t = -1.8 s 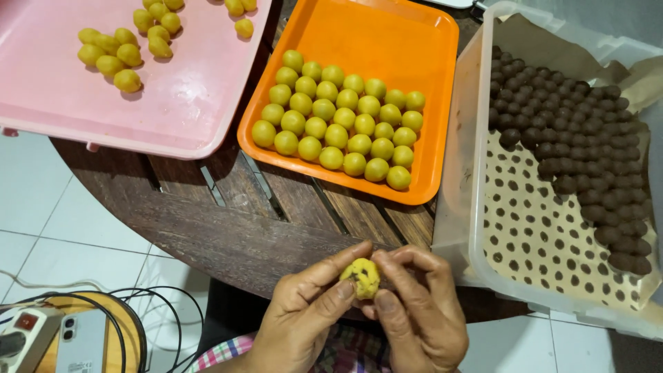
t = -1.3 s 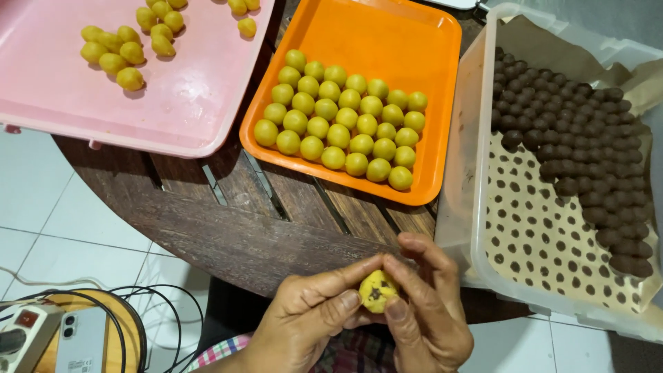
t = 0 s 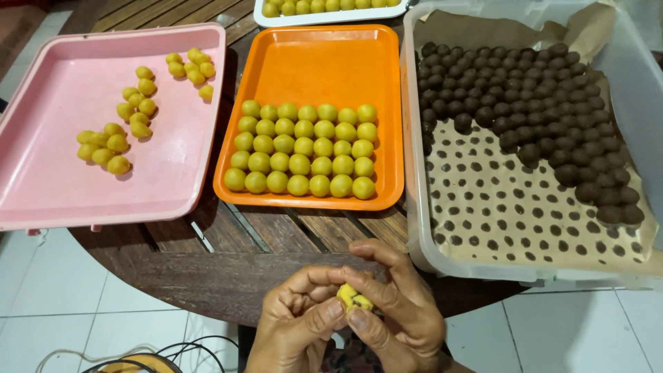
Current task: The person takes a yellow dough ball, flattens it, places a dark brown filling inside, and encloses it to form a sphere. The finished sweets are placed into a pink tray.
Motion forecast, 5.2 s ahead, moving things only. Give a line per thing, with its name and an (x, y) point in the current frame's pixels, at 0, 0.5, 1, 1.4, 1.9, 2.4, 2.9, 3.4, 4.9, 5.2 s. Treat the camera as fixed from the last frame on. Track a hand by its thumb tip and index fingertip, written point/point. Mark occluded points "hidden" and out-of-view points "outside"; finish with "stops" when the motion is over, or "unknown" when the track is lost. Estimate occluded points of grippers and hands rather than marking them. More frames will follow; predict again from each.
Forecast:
yellow dough ball with dark filling: (354, 298) (356, 287) (350, 288) (352, 291) (349, 282) (352, 286) (353, 287) (347, 285) (352, 295) (351, 296)
left hand: (340, 303)/(347, 275) (335, 289)/(346, 264) (333, 293)/(343, 265) (329, 286)/(343, 267) (331, 281)/(351, 258) (335, 277)/(351, 266) (327, 278)/(358, 272) (351, 303)/(353, 268) (343, 303)/(356, 269) (349, 317)/(356, 270)
right hand: (357, 312)/(349, 274) (371, 304)/(362, 258) (374, 303)/(373, 252) (359, 306)/(358, 268) (374, 303)/(368, 264) (369, 308)/(364, 294) (375, 302)/(368, 281) (363, 312)/(356, 294) (370, 302)/(368, 295) (368, 307)/(370, 292)

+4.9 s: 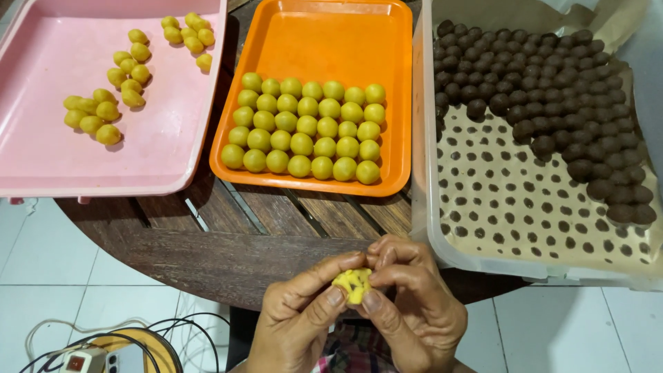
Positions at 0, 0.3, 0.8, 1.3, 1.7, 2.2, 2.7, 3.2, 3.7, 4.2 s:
left hand: (343, 293)/(357, 259) (349, 308)/(358, 259) (340, 294)/(353, 257) (334, 300)/(351, 250) (346, 300)/(359, 262) (302, 275)/(355, 246) (294, 279)/(345, 249) (316, 275)/(357, 258) (325, 286)/(352, 261) (337, 283)/(352, 258)
right hand: (373, 294)/(371, 287) (370, 299)/(373, 284) (365, 296)/(369, 254) (359, 299)/(356, 266) (354, 302)/(347, 278) (351, 285)/(345, 258) (342, 297)/(358, 242) (358, 298)/(359, 255) (357, 290)/(350, 253) (376, 297)/(372, 254)

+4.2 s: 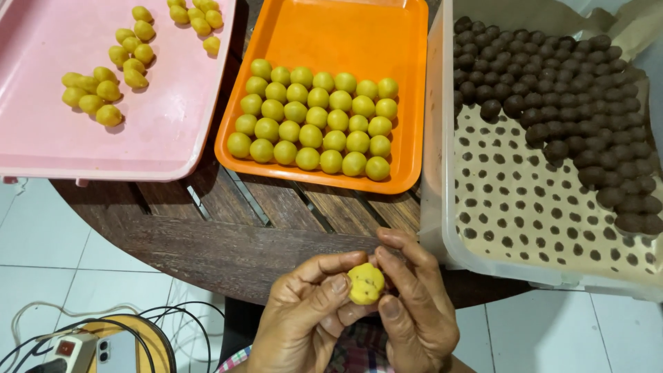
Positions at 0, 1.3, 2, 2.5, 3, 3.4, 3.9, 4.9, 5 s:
yellow dough ball with dark filling: (365, 284) (350, 269) (360, 286) (362, 285) (366, 292) (365, 295) (356, 289) (331, 289) (331, 286)
left hand: (346, 281)/(360, 256) (328, 258)/(357, 246) (345, 270)/(377, 260) (340, 272)/(371, 254) (346, 291)/(367, 263) (347, 296)/(369, 263) (336, 278)/(367, 262) (321, 294)/(336, 254) (328, 293)/(339, 251)
right hand: (389, 298)/(385, 254) (377, 294)/(381, 262) (370, 302)/(368, 270) (372, 301)/(373, 269) (372, 312)/(378, 263) (377, 318)/(389, 253) (380, 310)/(377, 259) (330, 309)/(340, 246) (329, 298)/(330, 259)

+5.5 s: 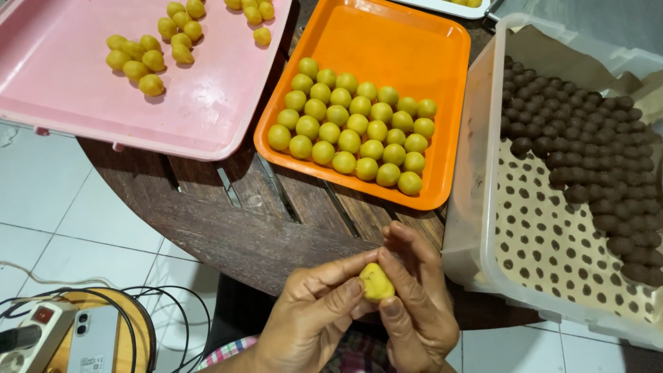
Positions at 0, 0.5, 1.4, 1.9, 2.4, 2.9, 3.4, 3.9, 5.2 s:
yellow dough ball with dark filling: (376, 283) (372, 291) (368, 295) hidden hidden hidden hidden (278, 282) (230, 277)
left hand: (360, 285)/(379, 253) (358, 278)/(382, 266) (362, 316)/(377, 257) (222, 233)/(294, 191) (196, 353)/(169, 268) (231, 213)/(294, 183) (249, 211)/(302, 188) (279, 233)/(305, 218) (221, 228)/(270, 206)
right hand: (391, 298)/(385, 254) (385, 301)/(382, 269) (380, 267)/(374, 181) (297, 283)/(287, 180) (255, 262)/(247, 176) (252, 277)/(254, 204) (191, 366)/(176, 251) (279, 260)/(243, 173) (312, 364)/(301, 278)

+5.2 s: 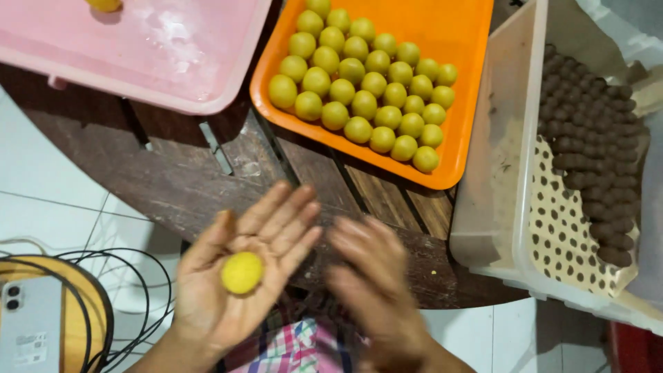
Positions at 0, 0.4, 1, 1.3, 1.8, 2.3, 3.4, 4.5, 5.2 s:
yellow dough ball with dark filling: (242, 273) (255, 251) (293, 256) (309, 258) (331, 261) hidden (338, 242) (359, 239) (341, 247)
left hand: (228, 212)/(288, 186) (226, 183)/(298, 167) (292, 201)/(348, 168) (279, 244)/(331, 209) (313, 184)/(368, 180) (267, 171)/(337, 154) (314, 175)/(366, 165) (314, 182)/(384, 171) (324, 159)/(313, 187)
right hand: outside/(334, 276) (384, 345)/(364, 308) (249, 260)/(244, 167) (242, 288)/(213, 182) (403, 224)/(366, 95) (280, 303)/(262, 197) (365, 157)/(376, 88) (368, 119)/(382, 83) (284, 261)/(287, 188)

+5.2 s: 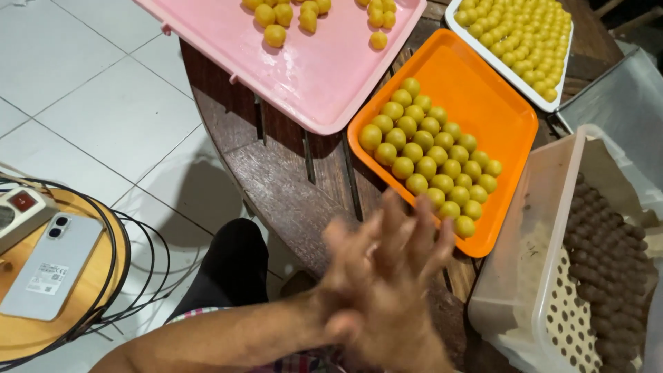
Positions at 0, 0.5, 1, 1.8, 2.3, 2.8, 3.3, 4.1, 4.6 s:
left hand: (406, 199)/(422, 209) (385, 206)/(430, 220) (382, 227)/(418, 211) (389, 203)/(444, 213) (403, 212)/(445, 221) (374, 204)/(441, 222) (370, 206)/(427, 204) (374, 208)/(428, 220) (358, 277)/(384, 214)
right hand: (350, 267)/(386, 208) (389, 283)/(389, 197) (358, 241)/(376, 182) (394, 279)/(410, 248) (375, 273)/(388, 194) (382, 250)/(402, 173) (347, 291)/(360, 204) (381, 286)/(402, 254) (368, 253)/(375, 178)

